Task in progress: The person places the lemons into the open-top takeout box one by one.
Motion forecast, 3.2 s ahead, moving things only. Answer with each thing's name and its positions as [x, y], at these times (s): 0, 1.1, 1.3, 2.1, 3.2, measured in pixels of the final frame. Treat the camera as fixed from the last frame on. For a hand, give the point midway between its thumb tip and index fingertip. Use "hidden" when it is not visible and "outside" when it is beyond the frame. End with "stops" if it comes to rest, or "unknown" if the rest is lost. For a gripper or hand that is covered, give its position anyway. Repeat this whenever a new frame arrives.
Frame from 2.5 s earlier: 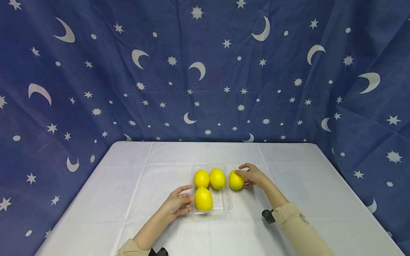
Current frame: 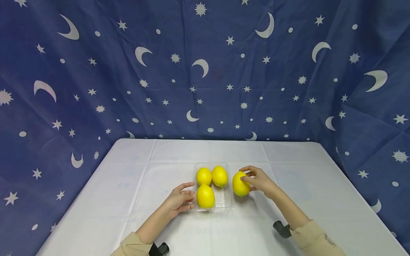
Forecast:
yellow lemon: [242, 184] [229, 186] [227, 188] [222, 194] [222, 196]
right hand: [240, 176] [226, 177] [223, 179] [217, 187] [217, 190]

